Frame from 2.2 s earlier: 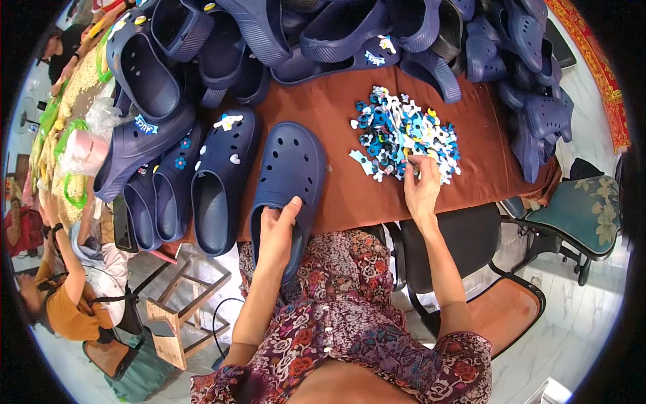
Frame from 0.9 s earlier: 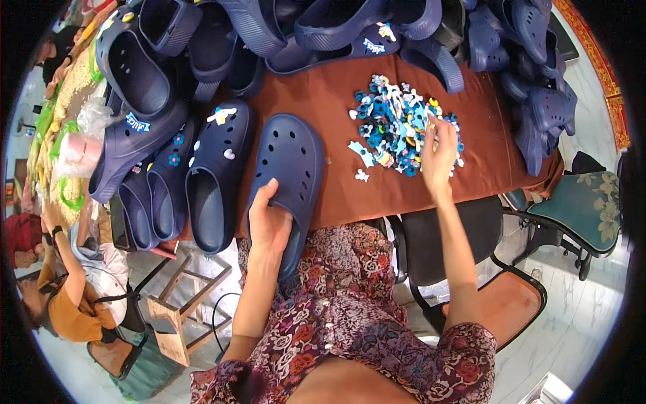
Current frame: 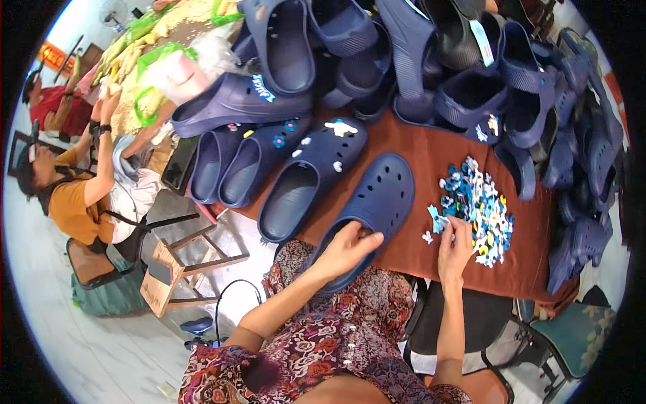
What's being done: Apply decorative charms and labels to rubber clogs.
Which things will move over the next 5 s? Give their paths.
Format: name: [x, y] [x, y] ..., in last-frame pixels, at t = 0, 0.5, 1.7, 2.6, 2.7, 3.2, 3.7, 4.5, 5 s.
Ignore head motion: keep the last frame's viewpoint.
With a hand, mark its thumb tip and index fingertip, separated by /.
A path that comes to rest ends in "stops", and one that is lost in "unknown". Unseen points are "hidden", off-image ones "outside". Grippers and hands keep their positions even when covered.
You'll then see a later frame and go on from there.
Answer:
left hand: [380, 234]/[377, 219] [333, 217]/[333, 194] [328, 217]/[330, 199] [321, 218]/[326, 200] [325, 217]/[329, 199] [324, 218]/[329, 201] [325, 215]/[333, 198] [350, 254]/[357, 240] [352, 209]/[362, 201]
right hand: [451, 225]/[451, 216] [365, 132]/[363, 124] [370, 93]/[371, 78] [357, 93]/[356, 82] [368, 102]/[369, 95] [365, 104]/[367, 98] [365, 104]/[364, 97] [441, 202]/[448, 192] [474, 226]/[481, 217]

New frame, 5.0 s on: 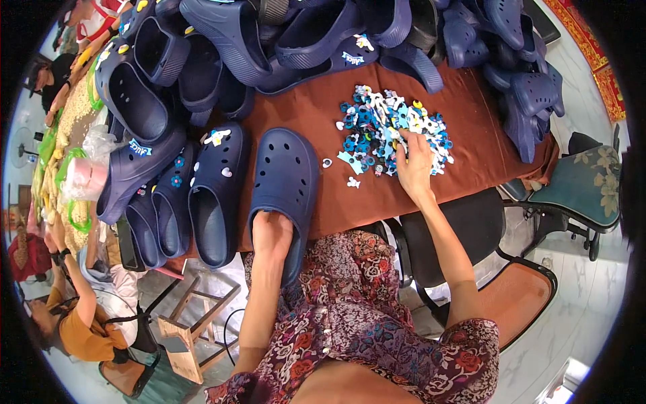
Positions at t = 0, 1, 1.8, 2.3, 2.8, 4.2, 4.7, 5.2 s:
navy rubber clog: [283, 199] [283, 213] [286, 215] [288, 214] [290, 221] [288, 222] [288, 218] [286, 214]
large white cartoon charm: hidden [341, 155] [291, 166] [297, 170] [298, 174] [290, 173] [294, 170] [293, 164]
left hand: [270, 200]/[276, 187] [269, 195]/[284, 179] [290, 201]/[294, 184] [294, 197]/[304, 184] [290, 201]/[301, 187] [280, 202]/[292, 190] [274, 215]/[285, 203] [286, 229]/[286, 213]
right hand: [402, 146]/[403, 134] [350, 158]/[339, 141] [297, 173]/[292, 157] [297, 173]/[301, 158] [299, 181]/[305, 165] [297, 177]/[297, 165] [343, 124]/[338, 115] [341, 142]/[338, 137]

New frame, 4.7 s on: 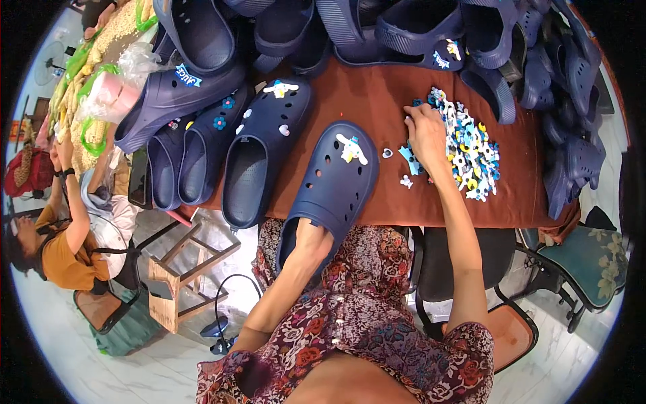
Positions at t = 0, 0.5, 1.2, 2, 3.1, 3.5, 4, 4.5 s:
large white cartoon charm: [351, 148] [353, 142] [353, 141] [354, 143] [344, 138] stops
lilac heart charm: [387, 153] [387, 153] [387, 153] [387, 153] [386, 155] [380, 170] [350, 207] [343, 206]
left hand: [318, 188]/[330, 179] [326, 206]/[329, 189] [346, 225]/[336, 195] [346, 228]/[339, 198] [307, 208]/[320, 189] [337, 218]/[331, 199] stops
right hand: [411, 119]/[408, 108] [406, 137]/[405, 131] [364, 194]/[366, 188] [359, 194]/[375, 181] [390, 161]/[390, 150] [385, 171]/[384, 167] [355, 205]/[353, 200] [348, 206]/[349, 203]

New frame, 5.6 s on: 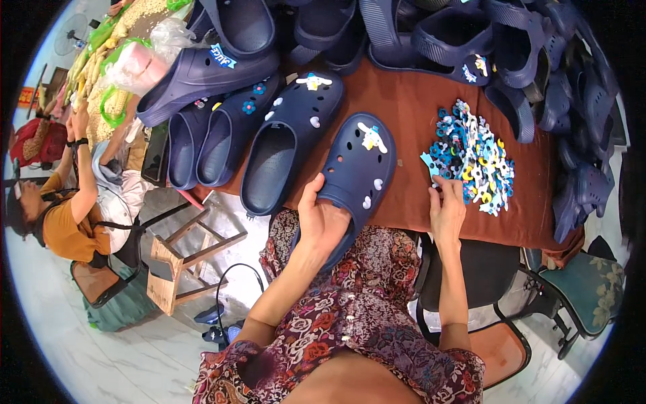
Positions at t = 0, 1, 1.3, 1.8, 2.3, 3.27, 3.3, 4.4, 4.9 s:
navy rubber clog: [348, 187] [351, 187] [353, 189] [354, 189] [354, 188] [352, 192] [351, 192] [357, 189] [361, 191]
large white cartoon charm: [371, 137] [399, 148] [416, 149] [415, 146] [409, 147] [400, 151] [400, 150] [393, 154] [400, 158]
lilac heart charm: [378, 184] [391, 194] [397, 199] [397, 200] [397, 200] hidden hidden [384, 201] [390, 203]
lilac heart charm: [366, 203] [380, 214] [388, 218] [390, 218] [388, 219] [379, 224] [379, 224] [369, 217] [374, 220]
small white figure charm: [435, 185] [413, 181] [390, 176] [398, 164] [395, 162] [384, 161] [384, 160] [374, 156] [377, 161]
left hand: [318, 174]/[342, 162] [353, 187]/[363, 176] [373, 199]/[377, 180] [374, 201]/[379, 184] [369, 200]/[377, 183] [352, 200]/[362, 186] [351, 200]/[361, 185] [325, 188]/[344, 177] [330, 189]/[350, 180]
right hand: [433, 191]/[436, 180] [408, 184]/[412, 178] [393, 174]/[392, 172] [399, 163]/[400, 159] [396, 164]/[403, 155] [385, 167]/[390, 159] [383, 166]/[389, 159] [449, 197]/[460, 191] [459, 199]/[463, 197]

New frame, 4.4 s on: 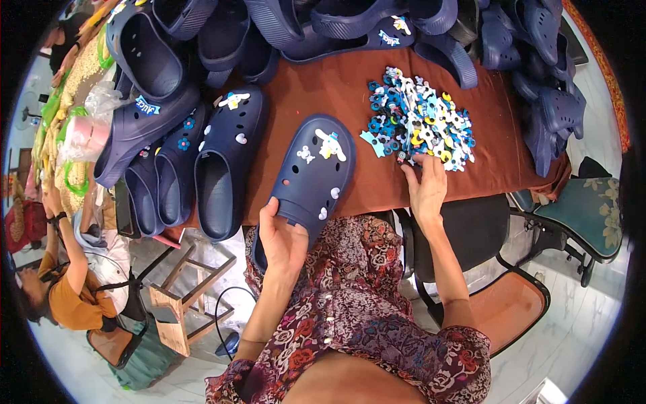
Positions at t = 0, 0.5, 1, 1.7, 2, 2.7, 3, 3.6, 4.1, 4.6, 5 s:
navy rubber clog: [304, 189] [308, 190] [301, 185] [302, 186] [301, 186] [304, 186] [306, 185] [298, 189] [301, 186] [277, 192] [106, 76]
large white cartoon charm: [330, 144] [337, 146] [354, 141] [355, 144] [354, 143] [334, 137] [332, 135] [331, 134] [330, 130] [309, 119] hidden
lilac heart charm: [334, 193] [340, 194] hidden hidden hidden [340, 186] [340, 183] [340, 178] [340, 174] [310, 174] [104, 20]
lilac heart charm: [323, 213] [329, 214] hidden hidden hidden [331, 206] [331, 202] [330, 200] [333, 191] [283, 189] [86, 69]
small white figure charm: [305, 154] [313, 156] [339, 153] [345, 155] [343, 155] [311, 147] [311, 145] [310, 141] [311, 137] [280, 130] hidden
small white figure charm: [412, 162] [416, 163] [324, 186] [328, 189] [326, 189] [293, 174] [292, 171] [293, 165] [295, 158] [252, 154] hidden
left hand: [270, 197]/[289, 181] [276, 197]/[295, 182] [311, 205]/[315, 187] [322, 211]/[323, 193] [319, 212]/[320, 192] [282, 193]/[300, 179] [283, 189]/[299, 175] [290, 186]/[301, 174] [335, 216]/[320, 195] [285, 224]/[281, 193] [92, 116]/[99, 71]
right hand: [409, 168]/[417, 159] [418, 167]/[421, 164] [335, 189]/[331, 178] [336, 191]/[337, 187] [331, 193]/[336, 191] [362, 180]/[361, 174] [349, 178]/[347, 168] [315, 177]/[304, 161] [353, 197]/[349, 187] [366, 188]/[368, 177] [357, 189]/[352, 187]

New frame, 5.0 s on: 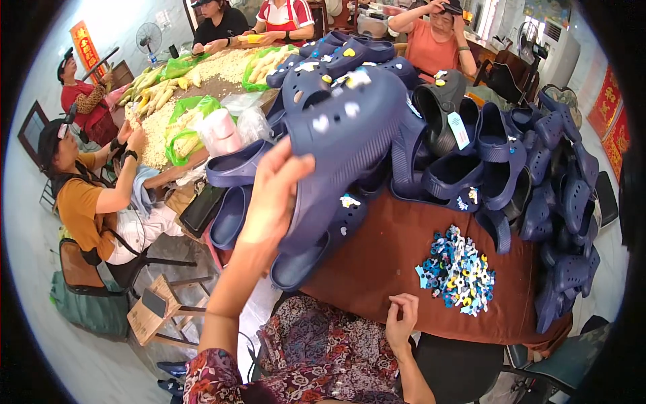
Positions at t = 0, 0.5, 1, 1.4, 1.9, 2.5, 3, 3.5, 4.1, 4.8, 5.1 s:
navy rubber clog: [338, 146] [336, 65] [347, 84] [334, 89] [342, 101] stops
navy rubber clog: [537, 215] [537, 215] [537, 215] [537, 215] [537, 215] [537, 215] [537, 215] [539, 216] [532, 224] [443, 287] [397, 301]
left hand: [312, 157]/[321, 131] [346, 42]/[342, 46] [358, 66]/[357, 61] [339, 71]/[339, 66] [339, 89]/[330, 69] [376, 294]/[385, 282] [370, 304]/[380, 293] [367, 301]/[378, 295] [366, 301]/[377, 295] [362, 285]/[368, 279] [337, 287]/[356, 284]
right hand: [395, 303]/[393, 300] [408, 307]/[407, 303] [406, 310]/[405, 305] [399, 310]/[398, 306] [404, 313]/[402, 307] [508, 267]/[515, 262] [532, 233]/[526, 235] [535, 224]/[524, 229] [530, 241]/[523, 242] [480, 321]/[473, 298] [443, 293]/[431, 271]

